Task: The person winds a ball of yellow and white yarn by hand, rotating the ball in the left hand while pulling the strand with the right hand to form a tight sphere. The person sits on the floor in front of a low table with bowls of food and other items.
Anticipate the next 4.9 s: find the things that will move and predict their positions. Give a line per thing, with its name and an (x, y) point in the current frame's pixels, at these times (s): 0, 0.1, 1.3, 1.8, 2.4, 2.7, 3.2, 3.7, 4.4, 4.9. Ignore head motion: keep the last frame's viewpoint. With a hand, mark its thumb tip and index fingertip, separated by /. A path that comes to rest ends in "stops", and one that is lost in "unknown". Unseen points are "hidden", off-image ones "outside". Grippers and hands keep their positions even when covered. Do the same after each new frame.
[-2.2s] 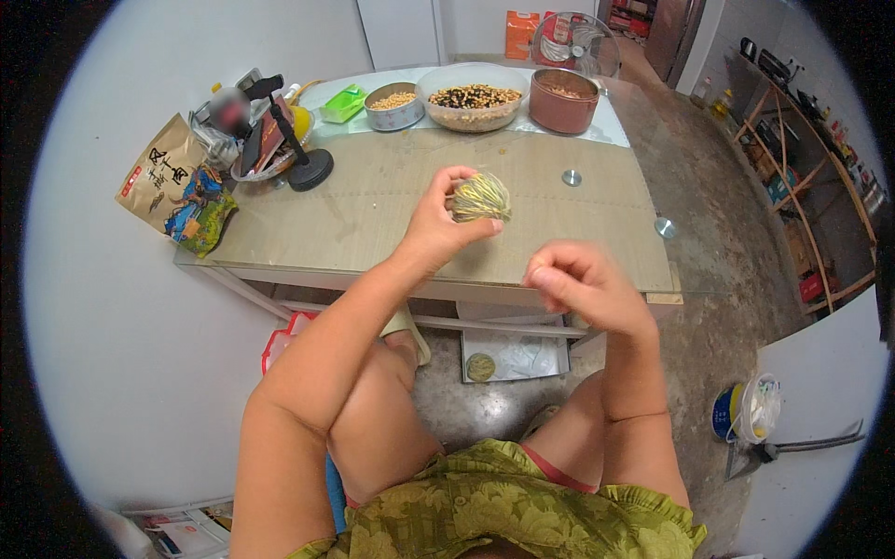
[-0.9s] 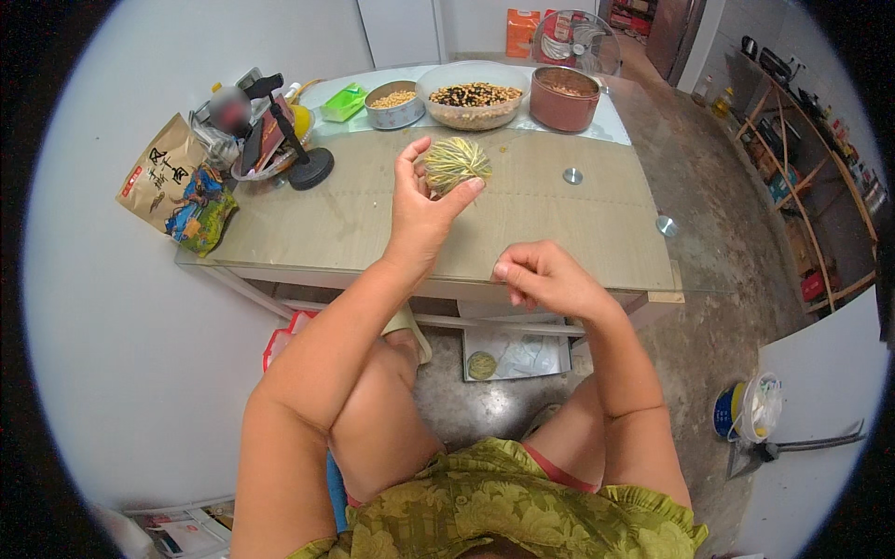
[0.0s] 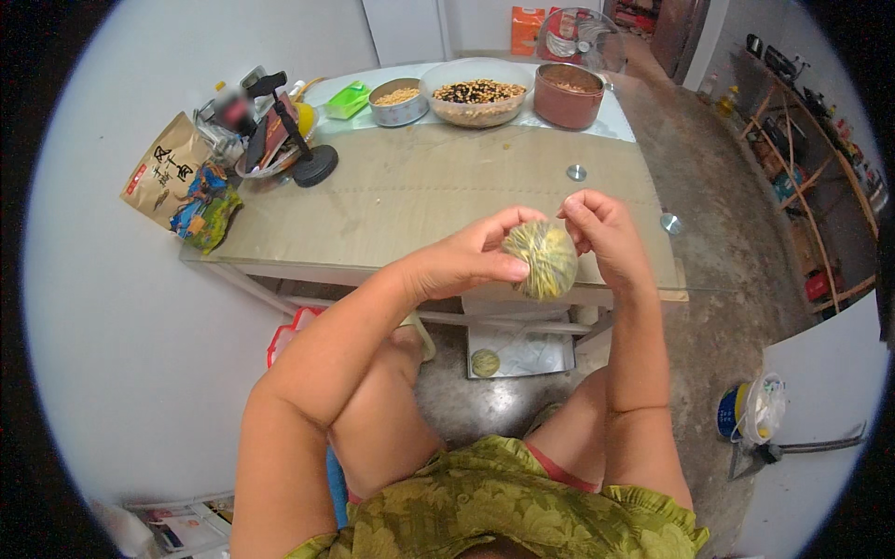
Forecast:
large yellow and grey yarn ball: (540, 260) (526, 231) (547, 267) (495, 171) (489, 194) (524, 247) (522, 227) (471, 172) (501, 220) (515, 232)
left hand: (528, 269)/(547, 224) (509, 242)/(525, 194) (546, 276)/(560, 236) (497, 182)/(488, 141) (510, 224)/(481, 168) (529, 261)/(535, 225) (500, 248)/(518, 190) (477, 186)/(452, 150) (514, 246)/(507, 196) (493, 244)/(514, 196)
right hand: (568, 199)/(561, 217) (554, 204)/(548, 220) (595, 192)/(582, 198) (542, 217)/(533, 234) (523, 291)/(518, 299) (613, 219)/(596, 235) (559, 210)/(548, 227) (505, 251)/(502, 271) (527, 262)/(521, 285) (554, 217)/(542, 237)

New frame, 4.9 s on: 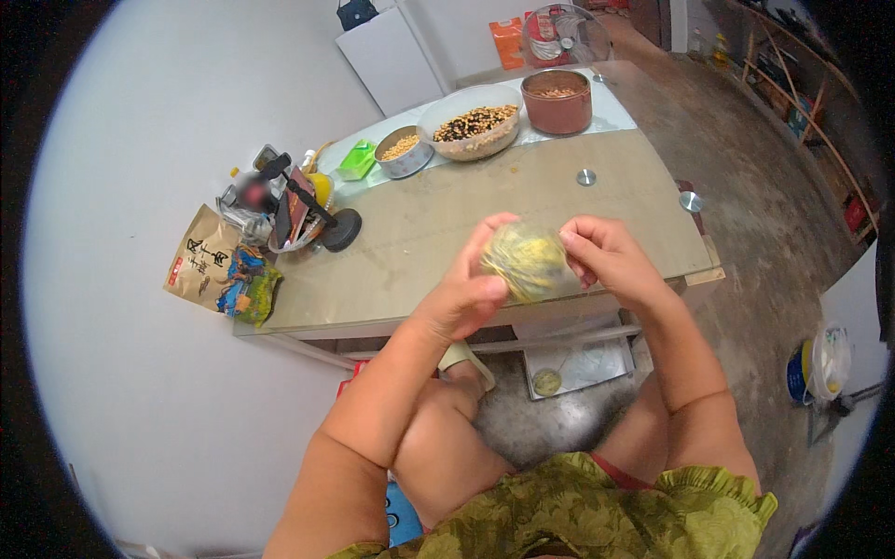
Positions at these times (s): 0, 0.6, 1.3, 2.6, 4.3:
large yellow and grey yarn ball: (524, 260) (483, 232) (548, 323) (511, 245) (561, 301)
left hand: (500, 279)/(520, 223) (509, 246)/(470, 211) (535, 284)/(564, 311) (532, 267)/(507, 219) (543, 302)/(574, 266)
right hand: (563, 233)/(557, 255) (522, 309)/(532, 322) (554, 265)/(557, 265) (565, 287)/(562, 300) (575, 243)/(579, 254)

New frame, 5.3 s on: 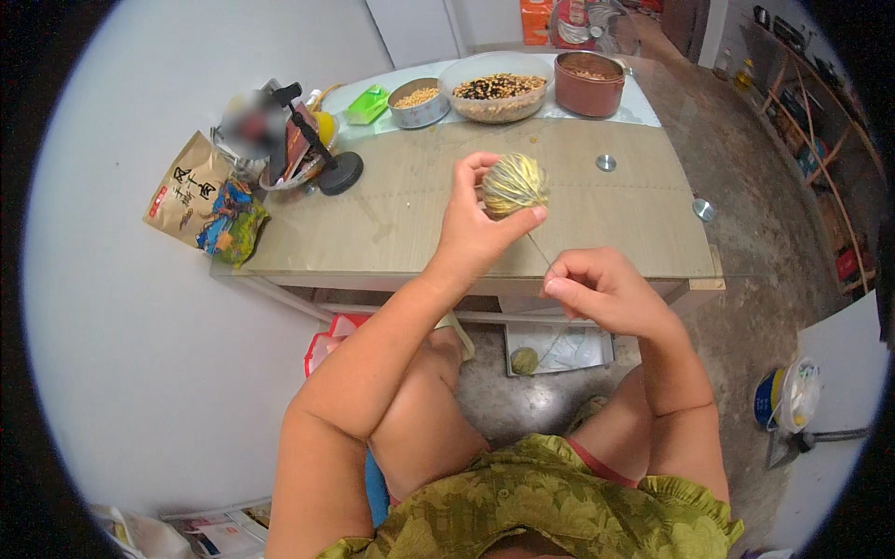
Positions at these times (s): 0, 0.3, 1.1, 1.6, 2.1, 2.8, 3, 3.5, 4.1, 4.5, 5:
large yellow and grey yarn ball: (515, 187) (571, 282) (520, 179) (525, 197) (588, 277) (521, 183) (509, 184) (571, 282) (512, 169) (499, 173) (579, 303)
left hand: (542, 214)/(501, 164) (570, 294)/(581, 252) (523, 186)/(502, 150) (546, 224)/(518, 166) (580, 295)/(597, 235) (542, 211)/(494, 155) (530, 208)/(485, 155) (558, 258)/(587, 250) (513, 179)/(489, 152) (520, 194)/(473, 151) (568, 331)/(601, 270)
right hand: (550, 285)/(555, 300) (607, 224)/(604, 237) (555, 228)/(546, 256) (568, 273)/(569, 292) (599, 202)/(593, 218) (536, 255)/(534, 277) (529, 285)/(539, 299) (592, 222)/(593, 234) (559, 234)/(555, 254) (553, 292)/(563, 310) (630, 195)/(621, 212)

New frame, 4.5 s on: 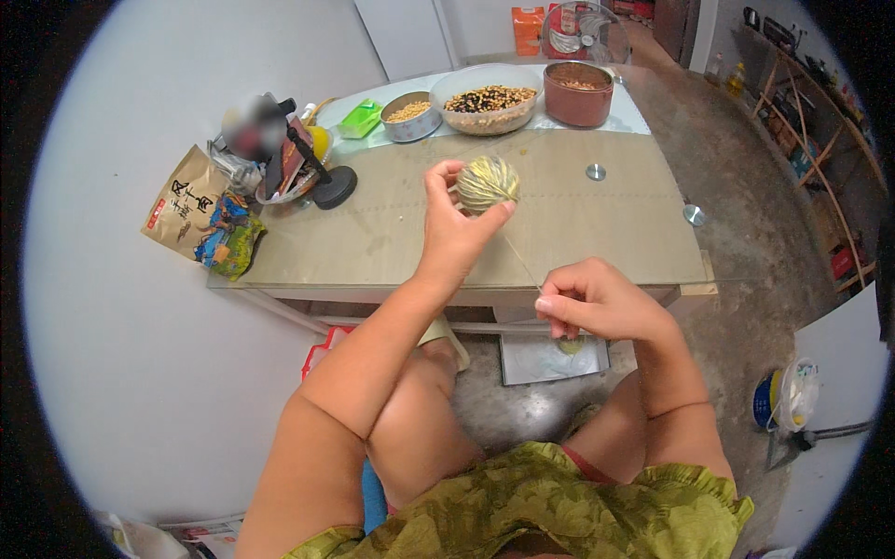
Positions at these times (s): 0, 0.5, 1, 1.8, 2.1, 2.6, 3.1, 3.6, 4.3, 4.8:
large yellow and grey yarn ball: (488, 186) (567, 311) (509, 190) (533, 252) (566, 312) (521, 193) (480, 184) (567, 309) (512, 184) (498, 175)
left hand: (508, 206)/(462, 165) (556, 339)/(589, 278) (520, 211)/(479, 165) (551, 265)/(541, 232) (560, 323)/(587, 285) (521, 219)/(493, 166) (506, 208)/(462, 157) (555, 335)/(585, 272) (523, 211)/(486, 155) (528, 205)/(475, 146)
right hand: (542, 301)/(552, 319) (615, 203)/(607, 221) (552, 235)/(548, 247) (572, 248)/(575, 248) (580, 227)/(578, 227) (574, 209)/(565, 232) (540, 287)/(544, 303) (582, 236)/(585, 244) (569, 216)/(562, 234) (565, 247)/(550, 264)

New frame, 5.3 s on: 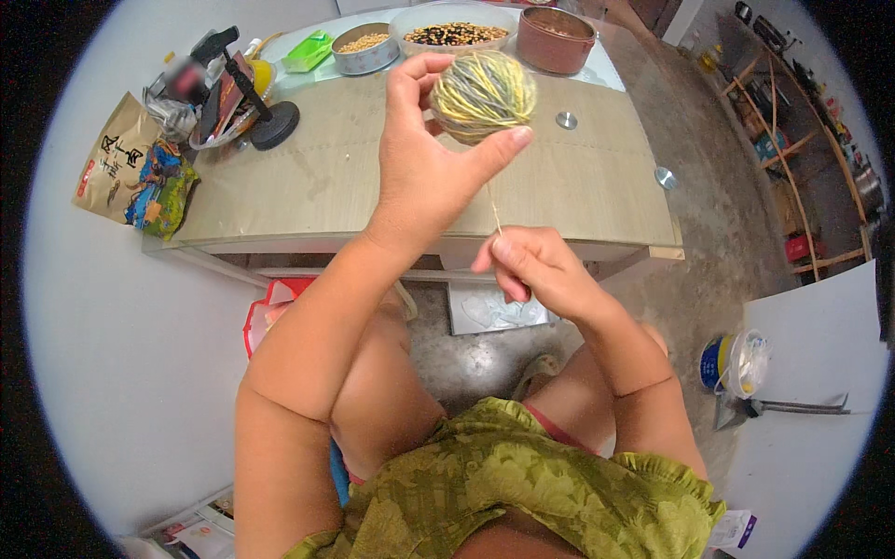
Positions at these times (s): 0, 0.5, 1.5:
large yellow and grey yarn ball: (484, 98) (555, 223) (496, 111)
left hand: (520, 136)/(450, 65) (562, 238)/(561, 191) (523, 136)/(478, 82)
right hand: (496, 244)/(481, 275) (632, 170)/(618, 189) (566, 232)/(562, 251)

